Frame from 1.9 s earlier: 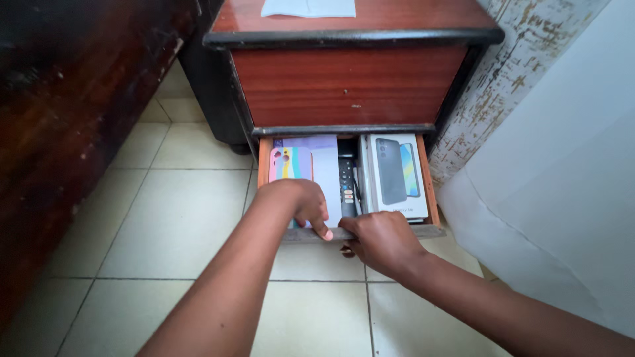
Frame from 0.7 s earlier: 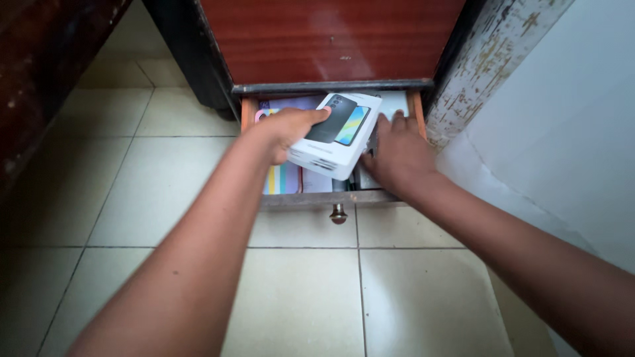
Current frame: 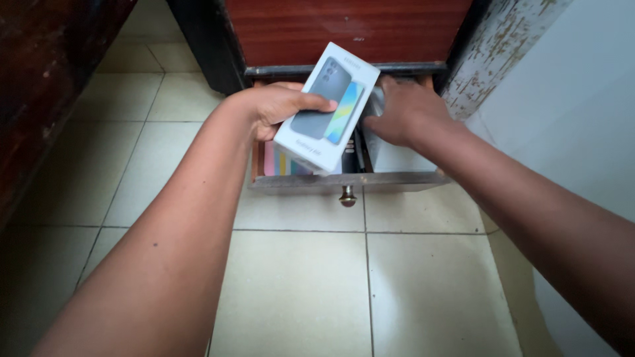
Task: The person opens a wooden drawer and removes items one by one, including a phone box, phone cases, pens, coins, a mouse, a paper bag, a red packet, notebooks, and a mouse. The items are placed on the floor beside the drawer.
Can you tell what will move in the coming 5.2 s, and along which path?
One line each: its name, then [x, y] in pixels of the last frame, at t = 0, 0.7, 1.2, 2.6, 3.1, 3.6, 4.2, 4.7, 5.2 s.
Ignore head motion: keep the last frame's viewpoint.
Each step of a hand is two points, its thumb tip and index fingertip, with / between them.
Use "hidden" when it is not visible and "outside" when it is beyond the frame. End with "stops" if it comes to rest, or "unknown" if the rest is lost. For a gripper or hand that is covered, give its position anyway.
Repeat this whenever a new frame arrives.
Samsung phone box: [326, 107] [264, 99] [141, 113] [191, 171] [199, 171] [190, 171] stops
plain white box: [399, 149] [394, 112] [239, 158] [195, 218] [196, 189] stops
bundle of phone cases, papers, remote and pens: [293, 167] [293, 167] [293, 167] [293, 167] [293, 167] [293, 167] [301, 113] [301, 113] [290, 115]
left hand: [334, 109]/[335, 109] [266, 81]/[255, 76] [123, 114]/[152, 111] [205, 195]/[166, 178] [199, 143]/[179, 131] [268, 50]/[269, 55] [296, 150]/[284, 138] [300, 147]/[277, 124] [279, 112]/[281, 110]
right hand: [367, 125]/[386, 85] [402, 84]/[410, 51] [270, 159]/[277, 112] [217, 234]/[230, 184] [234, 177]/[227, 168] [327, 132]/[350, 144] [307, 137]/[316, 143] [322, 126]/[322, 128] [315, 111]/[305, 113]

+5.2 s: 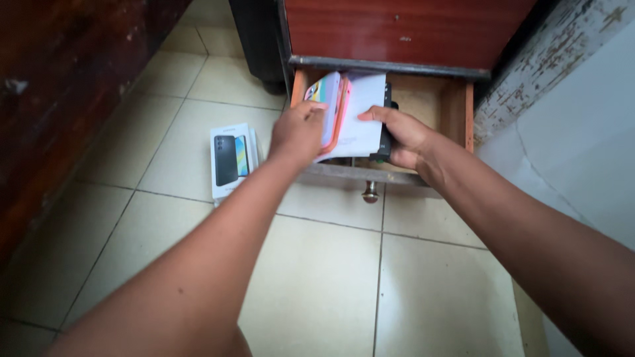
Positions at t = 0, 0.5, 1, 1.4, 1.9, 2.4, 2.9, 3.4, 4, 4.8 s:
bundle of phone cases, papers, remote and pens: [346, 116] [352, 119] [336, 126] [244, 117] [195, 143] [180, 192] [204, 212] [213, 211] [213, 214] [228, 225]
blue Trust packets: hidden hidden hidden hidden [320, 149] [320, 149] [320, 149] [320, 149] [320, 149] [337, 149]
pen with blue cap: hidden hidden hidden hidden [338, 137] [338, 137] [338, 137] [338, 137] [338, 137] [355, 154]
left hand: [324, 111]/[326, 109] [339, 128]/[321, 102] [321, 118]/[299, 116] [236, 76]/[218, 104] [195, 117]/[166, 126] [173, 171]/[146, 179] [192, 213]/[191, 213] [206, 231]/[186, 221] [200, 217]/[173, 197] [340, 105]/[334, 97]
right hand: [360, 114]/[349, 115] [350, 114]/[345, 113] [360, 126]/[353, 129] [255, 118]/[250, 120] [191, 154]/[189, 157] [194, 205]/[193, 184] [220, 210]/[236, 189] [270, 201]/[260, 173] [232, 229]/[224, 218] [337, 149]/[346, 114]

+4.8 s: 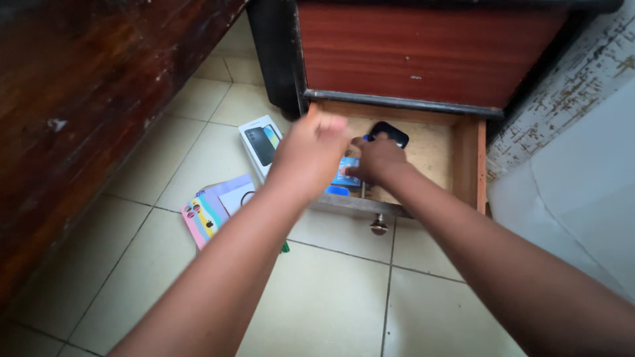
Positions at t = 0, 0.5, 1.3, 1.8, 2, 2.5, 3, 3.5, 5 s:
blue Trust packets: [345, 174] [336, 192] [298, 152] [227, 201] [243, 219] [274, 229] [283, 236] [302, 243] [302, 243]
glossy black mouse: [390, 135] [390, 135] [390, 135] [390, 135] [383, 137] [360, 157] [339, 175] [320, 192] hidden
pen with blue cap: [363, 178] [350, 184] [325, 194] [325, 194] [325, 194] [325, 194] [325, 194] [309, 196] hidden
left hand: [346, 133]/[341, 125] [327, 173]/[316, 158] [313, 172]/[286, 111] [246, 220]/[210, 183] [259, 240]/[229, 204] [267, 234]/[252, 208] [270, 229]/[262, 206] [262, 222]/[250, 215] [273, 193]/[263, 193]
right hand: [346, 174]/[355, 141] [326, 178]/[325, 184] [300, 128]/[296, 124] [314, 144]/[328, 149] [347, 172]/[380, 144] [334, 178]/[350, 133] [335, 202]/[334, 177] [317, 203]/[335, 188] [270, 218]/[274, 209]

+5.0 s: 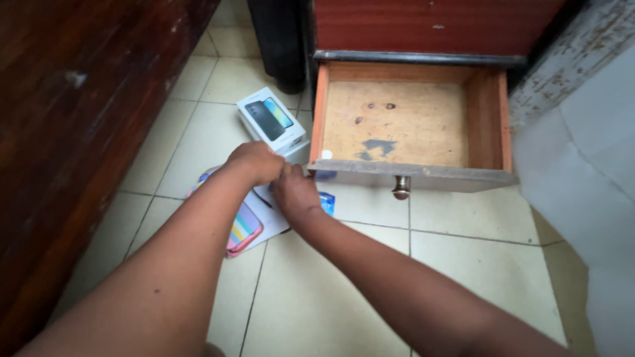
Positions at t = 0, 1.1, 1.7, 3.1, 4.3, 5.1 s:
coin: [326, 155] [326, 155] [348, 159] hidden [353, 183] [353, 183]
left hand: [282, 162]/[271, 164] [318, 157]/[302, 116] [318, 156]/[302, 116] [276, 150]/[277, 155] [338, 174]/[316, 120] [338, 180]/[325, 110]
right hand: [279, 190]/[282, 181] [344, 167]/[335, 160] [352, 162]/[347, 154] [357, 127]/[365, 125] [314, 171]/[313, 170] [329, 183]/[320, 179]

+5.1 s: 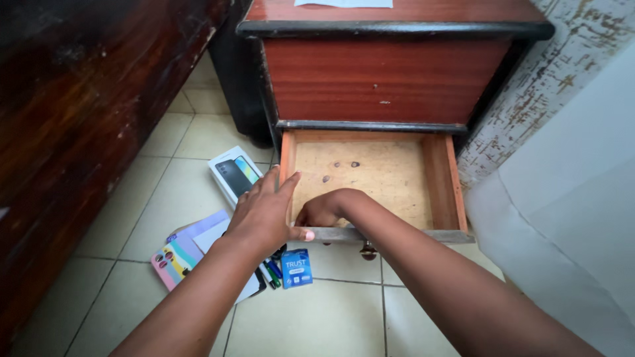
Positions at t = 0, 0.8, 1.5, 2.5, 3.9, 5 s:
coin: hidden [314, 219] hidden hidden [323, 268] [323, 268]
wooden drawer with metal knob: [369, 188] [369, 188] [369, 188] [369, 188] [365, 176] [369, 182]
left hand: [310, 243]/[294, 171] [314, 239]/[288, 179] [314, 240]/[292, 177] [313, 231]/[294, 176] [280, 213]/[288, 193] [320, 209]/[295, 178]
right hand: [306, 237]/[299, 232] [321, 216]/[318, 213] [319, 204]/[319, 201] [326, 287]/[325, 267] [364, 226]/[344, 214] [370, 76]/[378, 91]

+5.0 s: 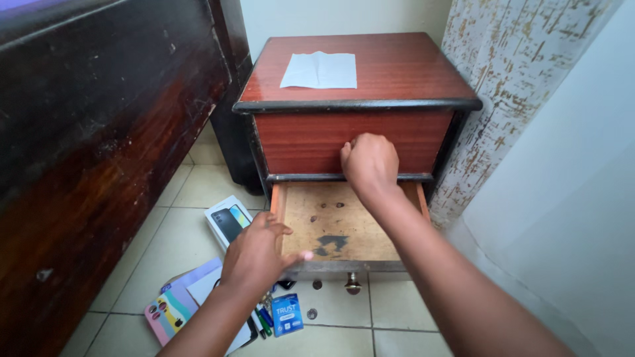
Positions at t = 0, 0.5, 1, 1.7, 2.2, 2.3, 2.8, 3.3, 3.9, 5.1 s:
left hand: [309, 260]/[286, 232] [312, 211]/[298, 200] [319, 138]/[270, 113] [324, 139]/[262, 124] [319, 142]/[256, 135] [319, 144]/[257, 135] [319, 155]/[258, 135] [316, 162]/[261, 134] [303, 159]/[254, 141] [317, 125]/[250, 119]
right hand: [346, 144]/[354, 155] [352, 146]/[358, 159] [384, 108]/[388, 121] [344, 126]/[329, 136] [351, 138]/[341, 148] [347, 144]/[338, 154] [352, 150]/[339, 158] [349, 149]/[334, 160] [354, 149]/[344, 153] [398, 117]/[459, 118]

